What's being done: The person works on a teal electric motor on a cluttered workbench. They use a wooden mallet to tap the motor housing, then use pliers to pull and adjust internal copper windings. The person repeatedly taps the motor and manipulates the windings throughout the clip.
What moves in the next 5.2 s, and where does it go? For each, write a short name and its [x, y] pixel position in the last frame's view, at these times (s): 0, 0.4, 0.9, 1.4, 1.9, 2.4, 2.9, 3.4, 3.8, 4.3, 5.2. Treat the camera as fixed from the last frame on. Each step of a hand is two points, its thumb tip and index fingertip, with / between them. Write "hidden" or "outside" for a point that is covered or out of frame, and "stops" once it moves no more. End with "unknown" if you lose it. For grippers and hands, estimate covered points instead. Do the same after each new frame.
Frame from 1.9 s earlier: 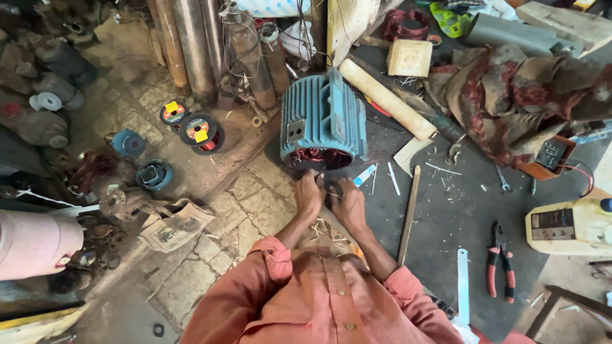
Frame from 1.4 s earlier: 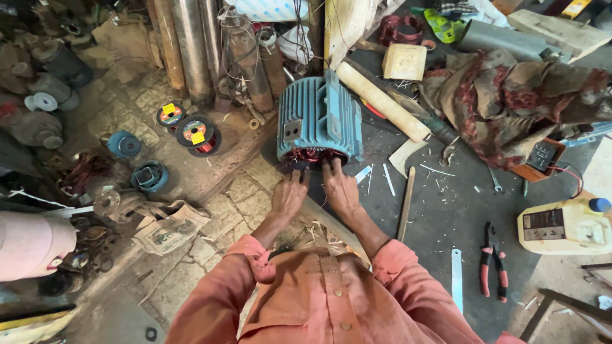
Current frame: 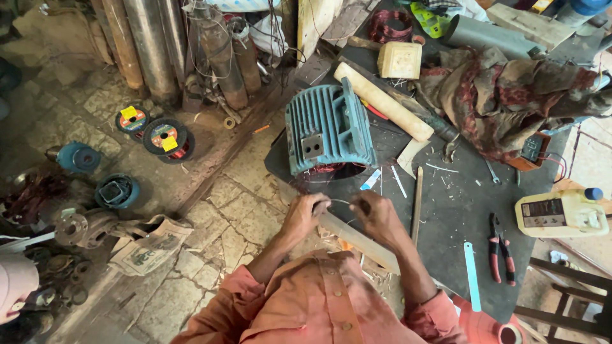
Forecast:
thin white binding thread: [340, 201] [339, 194] [341, 204] [343, 214] [343, 211] [345, 207] [343, 211] [335, 190] hidden hidden hidden
left hand: [327, 203]/[329, 200] [338, 196]/[337, 199] [324, 181]/[335, 178] [316, 179]/[325, 169] [313, 179]/[321, 169] [312, 175]/[319, 173] [312, 174]/[322, 169] [338, 205]/[339, 204] [329, 187]/[328, 184] [329, 194]/[330, 183] [321, 193]/[320, 175]
right hand: [350, 207]/[353, 196] [349, 198]/[347, 191] [332, 184]/[333, 172] [335, 168]/[333, 161] [336, 170]/[336, 167] [328, 172]/[329, 161] [328, 179]/[329, 170] [342, 183]/[344, 183] [336, 201]/[337, 196] [335, 175]/[338, 165] [333, 167]/[334, 165]

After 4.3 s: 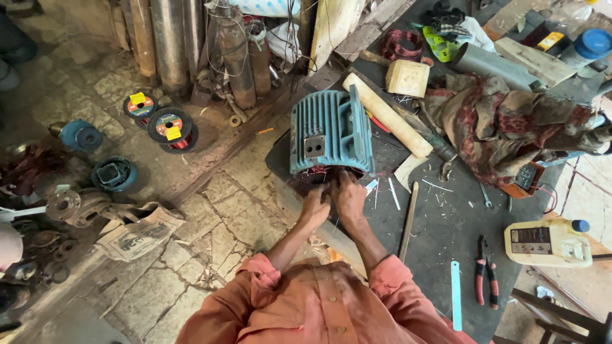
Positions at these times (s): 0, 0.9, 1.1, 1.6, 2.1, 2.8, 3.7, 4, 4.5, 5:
thin white binding thread: hidden hidden hidden hidden hidden [340, 213] [339, 211] [339, 211] [339, 212] [335, 180]
left hand: [327, 198]/[329, 188] [320, 195]/[320, 178] [318, 194]/[320, 178] [318, 193]/[319, 178] [319, 193]/[321, 178] [319, 191]/[320, 176] [315, 185]/[322, 181] [323, 183]/[323, 177] [325, 188]/[326, 182] [327, 189]/[328, 185]
right hand: [335, 178]/[339, 170] [333, 174]/[335, 171] [334, 174]/[335, 166] [336, 175]/[336, 168] [338, 175]/[337, 166] [331, 175]/[332, 164] [326, 175]/[327, 167] [326, 180]/[326, 171] [324, 173]/[326, 158] [341, 189]/[345, 187]

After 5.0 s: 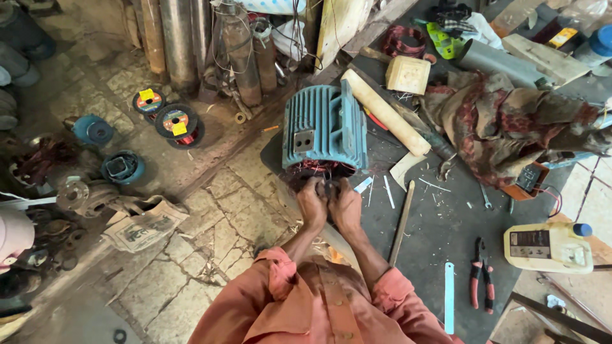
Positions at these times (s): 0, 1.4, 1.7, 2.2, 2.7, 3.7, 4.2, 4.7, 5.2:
thin white binding thread: [327, 177] hidden [361, 232] hidden hidden [358, 230] [362, 231] [353, 231] hidden
left hand: [321, 186]/[321, 182] [317, 187]/[319, 175] [316, 188]/[320, 174] [315, 183]/[320, 173] [313, 180]/[317, 173] [315, 173]/[320, 170] [312, 178]/[319, 172] [313, 181]/[318, 173] [317, 183]/[316, 172]
right hand: [332, 186]/[336, 185] [333, 178]/[331, 173] [335, 180]/[336, 166] [335, 181]/[334, 170] [324, 191]/[326, 172] [313, 191]/[319, 188] [315, 195]/[320, 192] [322, 177]/[323, 177] [339, 172]/[335, 177]

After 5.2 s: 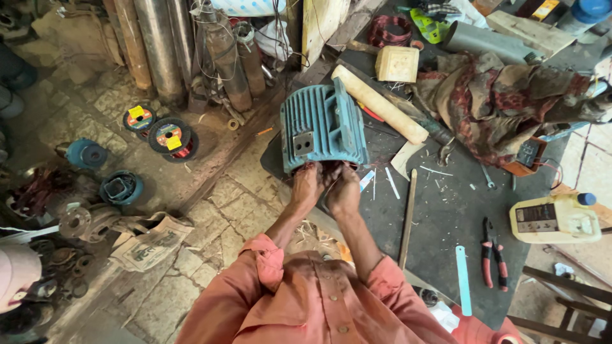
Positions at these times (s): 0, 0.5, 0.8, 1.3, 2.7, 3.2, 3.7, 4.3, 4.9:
cream cylindrical mallet: [380, 104] [380, 104] [380, 104] [380, 104] [422, 91] [363, 245] [334, 266] [378, 253] [355, 240]
thick dark wooden stick with green tip: [398, 102] [398, 102] [398, 102] [398, 102] [446, 73] [403, 195] [359, 240] [298, 260] [312, 255]
thin white binding thread: hidden hidden hidden [347, 210] [321, 192] stops
left hand: [322, 180]/[320, 169] [316, 179]/[321, 171] [315, 177]/[321, 168] [320, 175]/[323, 172] [322, 203]/[312, 189] [349, 276]/[355, 214] [318, 303]/[323, 249] [291, 272]/[299, 270] [304, 251]/[321, 271]
right hand: [344, 166]/[341, 172] [343, 167]/[335, 178] [340, 180]/[333, 195] [386, 194]/[377, 198] [425, 108]/[439, 58] [369, 222]/[342, 227] [354, 256]/[342, 241] [364, 258]/[384, 230] [354, 257]/[362, 217]

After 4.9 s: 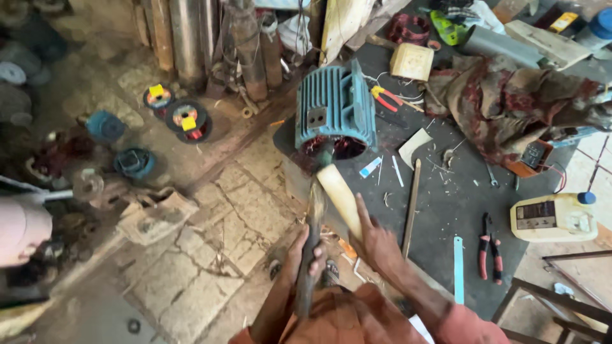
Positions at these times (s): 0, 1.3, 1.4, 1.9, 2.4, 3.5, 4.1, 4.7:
cream cylindrical mallet: [356, 220] [440, 161] [414, 170] [405, 174] [417, 170] [415, 203] [460, 188] [402, 230]
thick dark wooden stick with green tip: [313, 227] [324, 225] [329, 224] [329, 221] [327, 229] [360, 234] [330, 235] [314, 238]
left hand: [305, 226]/[320, 246] [312, 228]/[334, 228] [317, 227]/[333, 238] [318, 222]/[343, 212] [319, 210]/[347, 202] [352, 237]/[364, 233] [332, 240]/[323, 222] [305, 235]/[318, 237]
right hand: [353, 238]/[364, 199] [419, 191]/[474, 145] [397, 190]/[434, 152] [411, 202]/[418, 147] [407, 169]/[365, 160] [415, 203]/[370, 189] [443, 206]/[481, 150] [395, 238]/[402, 193]

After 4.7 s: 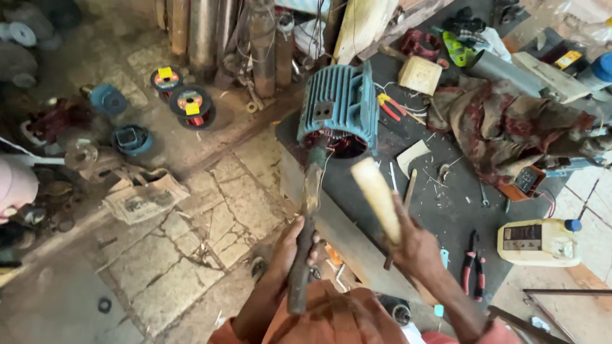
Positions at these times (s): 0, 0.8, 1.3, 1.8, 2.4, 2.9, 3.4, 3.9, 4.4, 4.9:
cream cylindrical mallet: [394, 226] [421, 166] [446, 162] [368, 221] [422, 176] [429, 172] stops
thick dark wooden stick with green tip: [307, 222] [323, 214] [318, 217] [294, 232] [378, 193] [384, 185] stops
left hand: [299, 217]/[311, 222] [315, 197]/[339, 199] [313, 219]/[323, 220] [285, 239]/[294, 240] [375, 205]/[375, 183] [332, 154]/[333, 148] [328, 152]/[332, 145] [328, 151]/[330, 146] [317, 173]/[324, 158] [305, 177]/[313, 162]
right hand: [385, 235]/[399, 190] [404, 168]/[367, 146] [430, 185]/[474, 128] [364, 230]/[352, 198] [415, 183]/[435, 163] [347, 168]/[347, 160] [344, 166]/[346, 153] [343, 162]/[345, 154] [340, 173]/[341, 168] [327, 155]/[332, 141]

